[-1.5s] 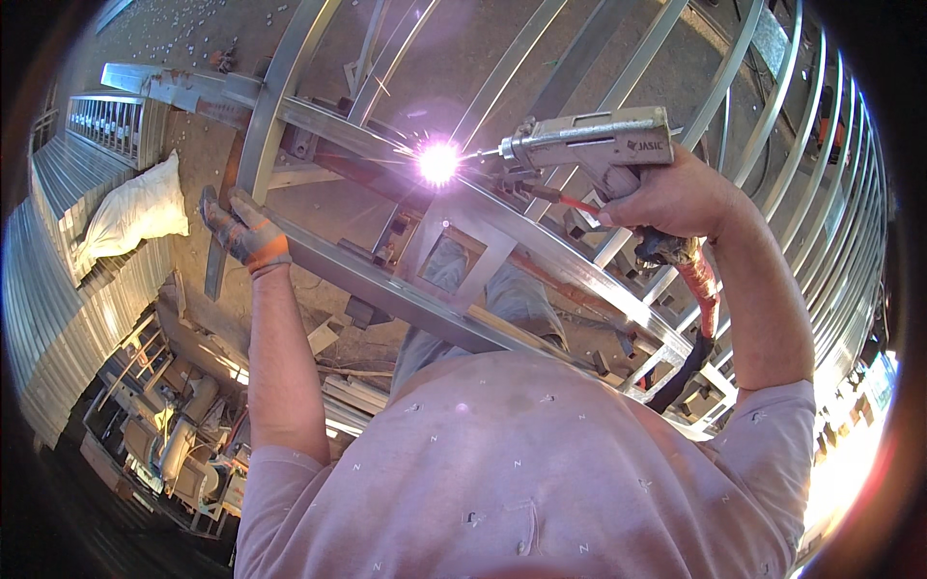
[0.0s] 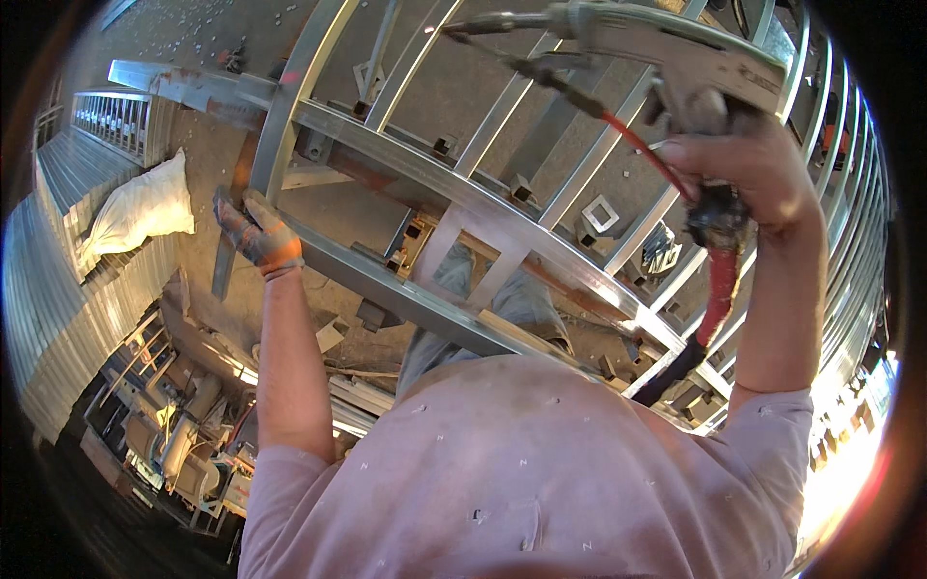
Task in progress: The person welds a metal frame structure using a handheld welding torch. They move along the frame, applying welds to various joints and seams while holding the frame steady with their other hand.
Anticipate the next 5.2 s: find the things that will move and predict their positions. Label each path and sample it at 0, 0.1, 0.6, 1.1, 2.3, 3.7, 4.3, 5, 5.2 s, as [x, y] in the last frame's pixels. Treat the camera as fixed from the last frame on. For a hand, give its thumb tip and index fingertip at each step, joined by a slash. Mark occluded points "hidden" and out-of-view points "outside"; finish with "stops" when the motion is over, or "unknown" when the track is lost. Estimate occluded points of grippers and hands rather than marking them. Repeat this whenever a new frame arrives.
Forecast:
silver handheld welding gun with red cable: [674, 61] [614, 61] [546, 83] [520, 91] [522, 95] [565, 109] [683, 275] [544, 499] [487, 559]
left hand: [248, 199]/[221, 195] [249, 198]/[221, 195] [256, 199]/[229, 191] [254, 202]/[228, 196] [259, 200]/[228, 192] [258, 195]/[227, 196] [269, 179]/[240, 176] [328, 324]/[331, 300] [379, 391]/[395, 361]
right hand: [676, 164]/[666, 127] [617, 155]/[613, 132] [550, 159]/[554, 131] [527, 164]/[532, 145] [534, 171]/[528, 131] [575, 186]/[573, 146] [643, 336]/[645, 302] [489, 500]/[517, 465] [424, 555]/[464, 498]

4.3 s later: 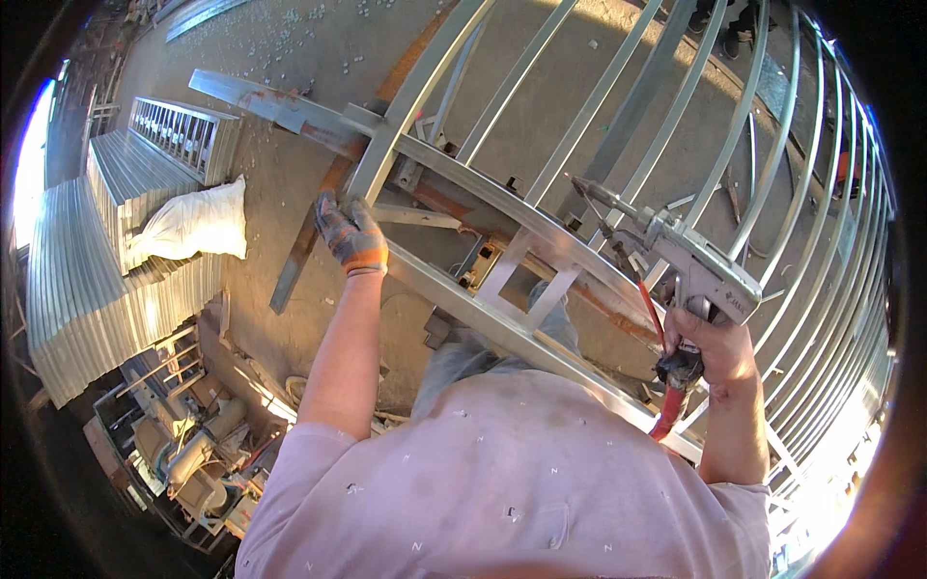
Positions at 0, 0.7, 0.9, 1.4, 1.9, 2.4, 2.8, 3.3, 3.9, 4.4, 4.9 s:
silver handheld welding gun with red cable: [698, 265] [605, 446] [566, 478] [470, 298] [430, 236] [434, 228] [434, 228] [433, 229] [432, 232] stops
left hand: [355, 199]/[327, 193] [394, 332]/[401, 310] [438, 393]/[456, 366] [405, 387]/[422, 359] [358, 336]/[367, 317] [355, 334]/[367, 319] [361, 339]/[364, 324] [362, 342]/[366, 325] [363, 344]/[366, 327] [364, 346]/[368, 330] [365, 349]/[372, 322]
right hand: [672, 315]/[672, 293] [554, 457]/[577, 427] [500, 491]/[540, 434] [401, 319]/[416, 306] [377, 245]/[387, 242] [378, 240]/[391, 232] [383, 242]/[394, 235] [382, 243]/[393, 236] [381, 248]/[391, 242] [381, 254]/[393, 244] [382, 256]/[392, 249]

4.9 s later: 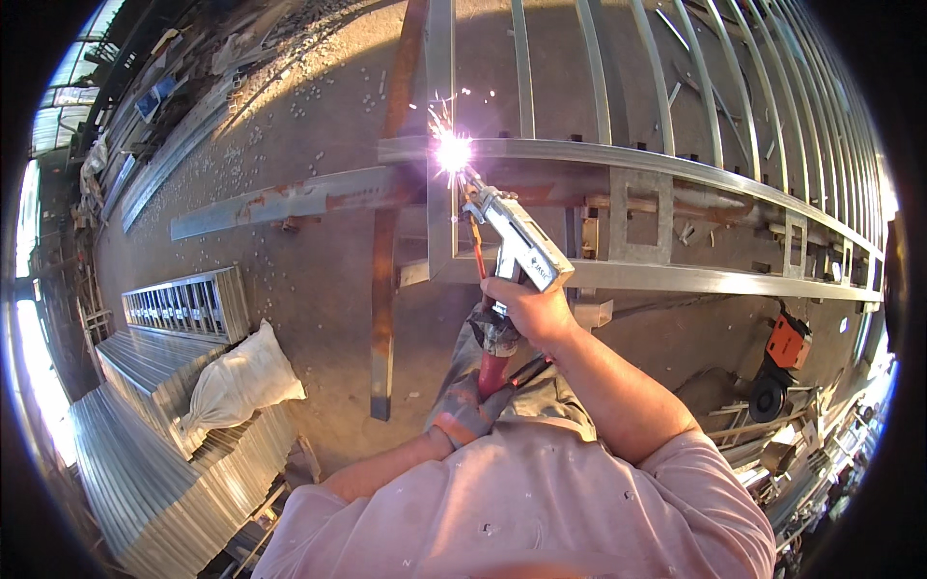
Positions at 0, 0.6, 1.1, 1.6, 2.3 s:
silver handheld welding gun with red cable: [521, 243] [534, 262] [594, 295] [657, 348] [689, 433]
left hand: [507, 398]/[496, 370] [512, 401]/[508, 376] [544, 399]/[544, 392] [567, 437]/[570, 409] [410, 460]/[399, 446]
right hand: [486, 284]/[491, 273] [484, 313]/[500, 291] [522, 379]/[548, 350] [604, 410]/[619, 386] [651, 444]/[651, 437]

